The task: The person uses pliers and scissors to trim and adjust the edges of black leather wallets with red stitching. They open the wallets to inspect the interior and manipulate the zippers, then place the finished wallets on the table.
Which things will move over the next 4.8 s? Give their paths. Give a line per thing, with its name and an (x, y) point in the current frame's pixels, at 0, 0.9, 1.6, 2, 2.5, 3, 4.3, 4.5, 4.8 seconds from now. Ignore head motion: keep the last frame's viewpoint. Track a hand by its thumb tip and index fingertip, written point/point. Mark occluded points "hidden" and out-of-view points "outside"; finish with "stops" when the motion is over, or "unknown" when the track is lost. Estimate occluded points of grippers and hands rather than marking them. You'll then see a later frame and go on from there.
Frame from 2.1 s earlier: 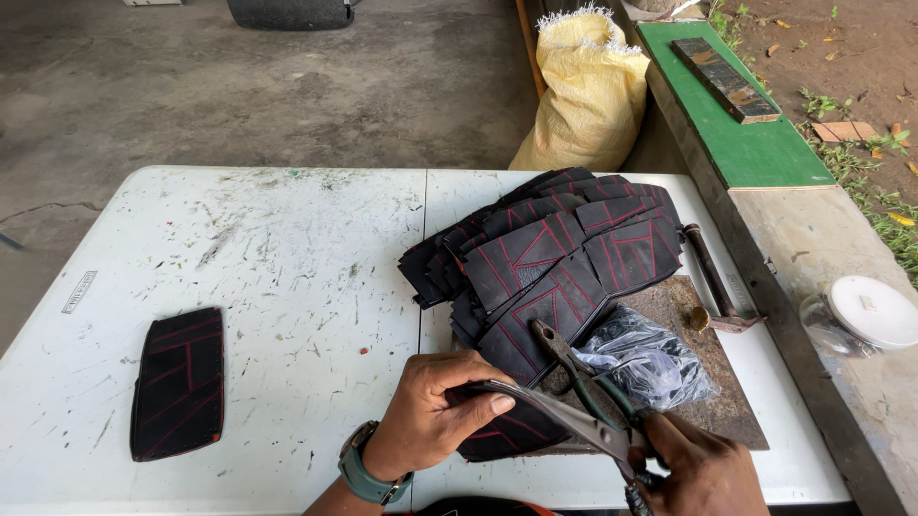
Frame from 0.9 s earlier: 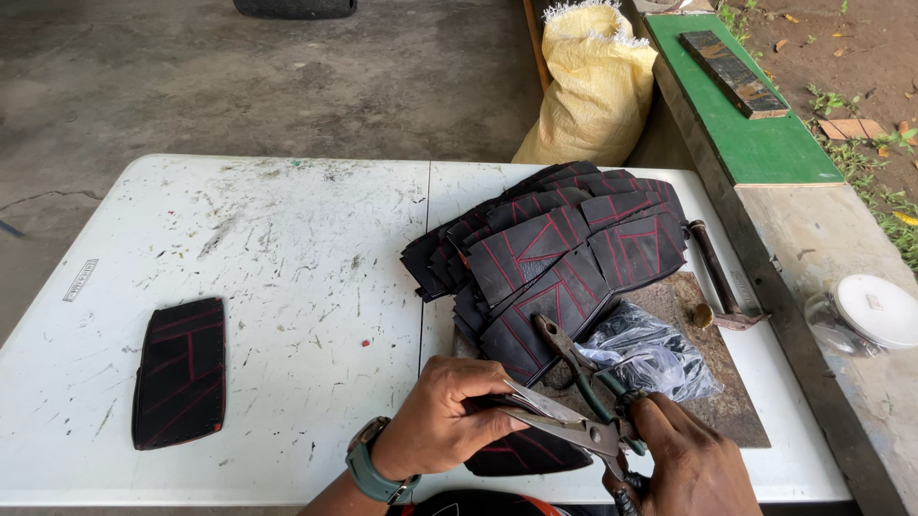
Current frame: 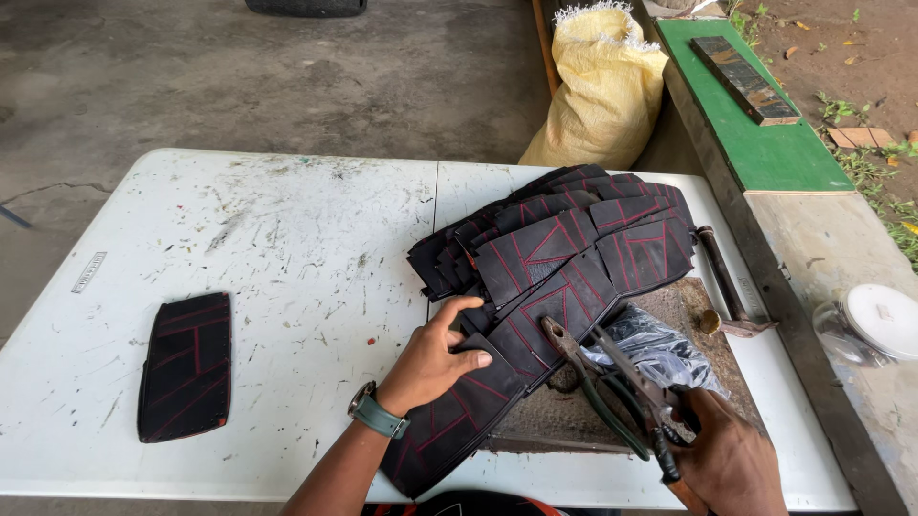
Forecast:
large metal scissors: (657, 401) (725, 373) (721, 376) (725, 364) (735, 369) (774, 371) stops
green-handled pliers: (579, 361) (579, 361) (579, 361) (579, 361) (579, 361) (589, 371) (793, 390) stops
black wallet with red stitching: (452, 413) (295, 335) (279, 306) (294, 294) stops
black wallet with red stitching: (559, 304) (559, 304) (559, 304) (559, 304) (559, 304) (561, 296) (505, 317) (509, 325) (509, 325)
clear plastic bag of zipper parts: (657, 354) (657, 354) (657, 354) (657, 354) (657, 354) (657, 354) (657, 354) (654, 332) (643, 336)
left hand: (490, 358)/(477, 302) (282, 357)/(261, 328) (273, 310)/(239, 288) (434, 339)/(412, 299) (545, 344)/(522, 284) (522, 307)/(513, 293) (632, 296)/(630, 291) (634, 381)/(635, 362) (603, 382)/(595, 370)
right hand: (670, 433)/(682, 410) (723, 431)/(737, 404) (723, 414)/(754, 395) (731, 422)/(747, 403) (748, 416)/(763, 391) (602, 439)/(635, 386) (678, 388)/(685, 371) (672, 366)/(684, 345) (655, 376)/(656, 364)

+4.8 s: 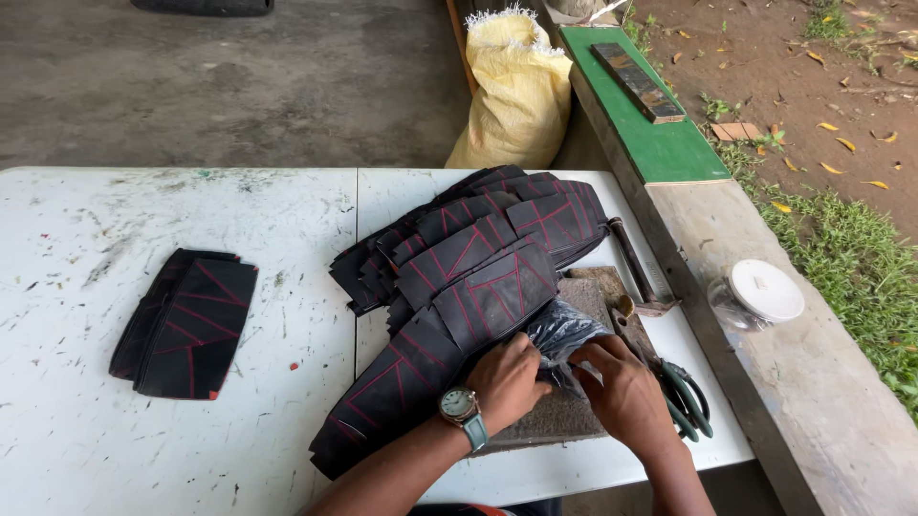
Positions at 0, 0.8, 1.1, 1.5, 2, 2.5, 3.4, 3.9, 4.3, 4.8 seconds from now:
black wallet with red stitching: (438, 341) (428, 334) (437, 328) (437, 322) (436, 399) (434, 436) (424, 436) (427, 444) stops
clear plastic bag of zipper parts: (565, 335) (568, 346) (572, 344) (567, 350) (547, 380) stops
left hand: (533, 384)/(524, 373) (542, 302)/(569, 277) (539, 293)/(553, 270) (542, 301)/(538, 300) (495, 340)/(494, 339) (488, 360)/(483, 361) (478, 353)/(473, 353) (486, 364)/(479, 365) (495, 371)/(490, 369) (495, 374)/(490, 372)
right hand: (578, 373)/(578, 361) (573, 370)/(574, 375) (574, 373)/(570, 363) (576, 382)/(577, 374) (570, 363)/(575, 349) (500, 369)/(497, 349) (506, 362)/(500, 342) (508, 359)/(519, 319) (519, 371)/(524, 323) (514, 375)/(520, 329)

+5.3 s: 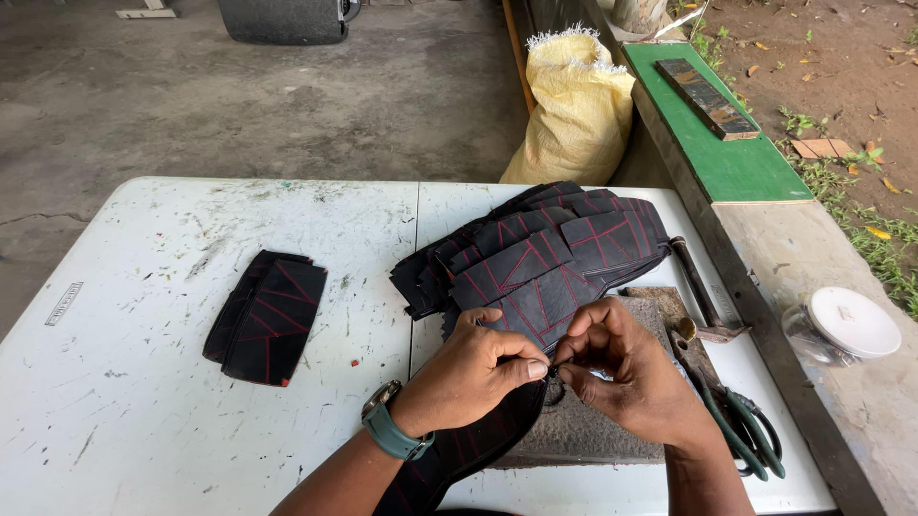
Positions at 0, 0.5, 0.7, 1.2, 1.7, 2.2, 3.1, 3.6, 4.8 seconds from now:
black wallet with red stitching: (485, 437) (440, 411) (396, 366) (372, 358) (507, 456) (547, 441) (555, 454) (557, 458) (559, 471)
left hand: (543, 371)/(542, 375) (465, 299)/(462, 305) (343, 243)/(334, 242) (162, 209)/(161, 225) (465, 337)/(470, 348) (535, 374)/(533, 382) (547, 383)/(557, 382) (551, 393)/(558, 390) (550, 404)/(553, 401)
right hand: (568, 380)/(572, 337) (501, 449)/(515, 356) (466, 454)/(479, 394) (479, 471)/(482, 456) (595, 386)/(581, 372) (571, 384)/(561, 346) (584, 394)/(575, 357) (591, 399)/(584, 368) (589, 411)/(586, 374)

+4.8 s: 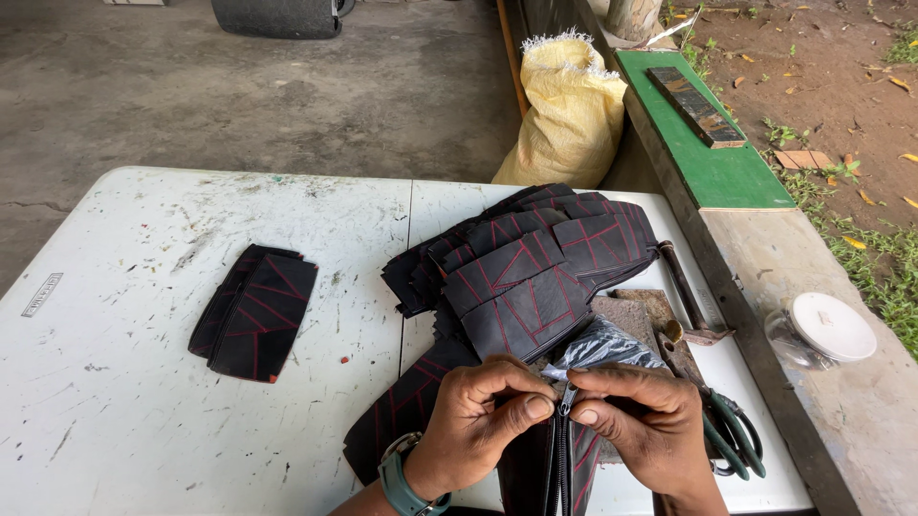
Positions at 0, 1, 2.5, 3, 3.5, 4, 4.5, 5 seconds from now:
black wallet with red stitching: (551, 470) (544, 468) (497, 463) (497, 459) (490, 459) (492, 461) (493, 466) (507, 446)
left hand: (544, 403)/(547, 400) (537, 403)/(537, 401) (524, 407)/(510, 357) (526, 369)/(514, 350) (513, 362)/(509, 360) (515, 367)/(512, 363) (509, 386)/(503, 370) (508, 403)/(501, 372)
right hand: (581, 411)/(579, 375) (571, 413)/(570, 380) (556, 413)/(543, 404) (524, 391)/(517, 385) (521, 385)/(522, 383) (527, 386)/(528, 387) (530, 388)/(530, 390) (640, 314)/(631, 308)

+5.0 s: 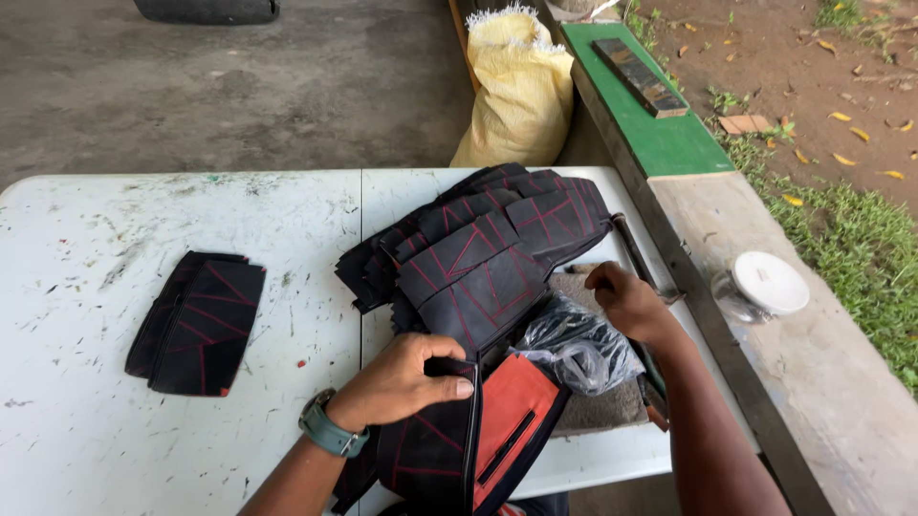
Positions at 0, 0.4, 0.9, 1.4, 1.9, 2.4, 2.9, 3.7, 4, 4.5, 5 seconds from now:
large metal scissors: (653, 394) (653, 394) (653, 394) (653, 394) (653, 394) (651, 380) (643, 408) (525, 412) (527, 420) (528, 395) (484, 384)
green-handled pliers: (650, 371) (650, 371) (658, 370) (664, 364) (697, 374) (707, 374) stops
left hand: (471, 394)/(464, 364) (470, 389)/(464, 363) (469, 392)/(463, 365) (470, 396)/(464, 369) (469, 392)/(462, 364) (474, 376)/(464, 357) (479, 358)/(474, 354) (475, 353)/(476, 351) (475, 368)/(480, 357) (483, 389)/(481, 353) (467, 412)/(459, 353)
right hand: (601, 294)/(592, 289) (644, 292)/(627, 274) (686, 396)/(690, 378) (653, 419)/(668, 352) (712, 434)/(725, 375) (676, 427)/(691, 411) (682, 418)/(688, 385) (603, 424)/(612, 386) (599, 433)/(610, 395) (540, 404)/(555, 385) (481, 396)/(497, 373)

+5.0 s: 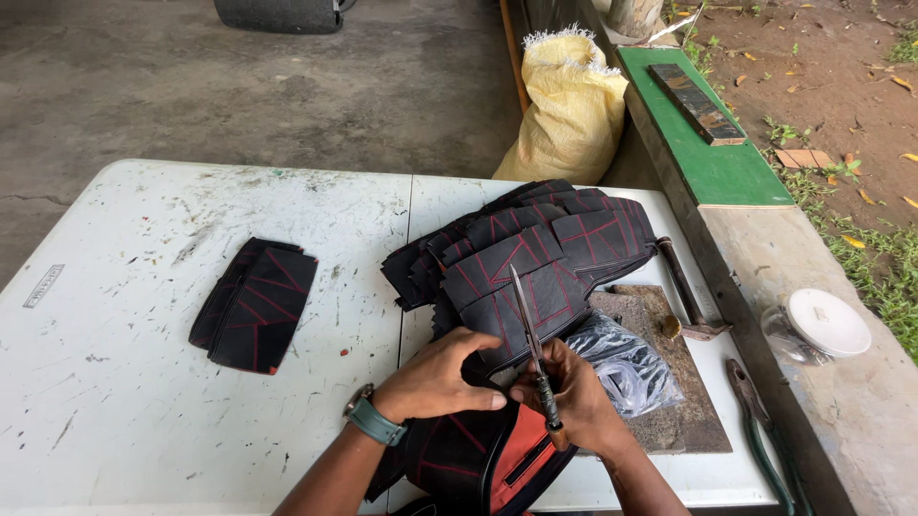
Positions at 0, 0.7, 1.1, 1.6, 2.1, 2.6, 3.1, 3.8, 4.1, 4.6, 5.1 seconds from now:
large metal scissors: (541, 370) (618, 401) (615, 401) (612, 396) (645, 397) (609, 383) (676, 376) (630, 350) (603, 381) (610, 377) (620, 375)
black wallet with red stitching: (491, 441) (502, 434) (507, 435) (509, 436) (509, 433) (502, 434) (518, 417) (514, 401) (520, 406) (515, 404) (520, 420)
left hand: (501, 406)/(495, 349) (503, 379)/(498, 360) (510, 380)/(515, 347) (516, 380)/(521, 344) (507, 377)/(506, 335) (490, 409)/(476, 360) (523, 395)/(537, 359) (522, 365)/(528, 328) (527, 364)/(533, 330) (523, 365)/(521, 324) (527, 384)/(538, 347)
right hand: (515, 392)/(532, 372) (636, 430)/(647, 391) (633, 426)/(649, 396) (632, 427)/(646, 387) (637, 411)/(654, 407) (598, 410)/(607, 402) (628, 415)/(644, 405) (575, 369)/(595, 366) (617, 415)/(636, 395) (624, 407)/(643, 384) (643, 399)/(657, 376)

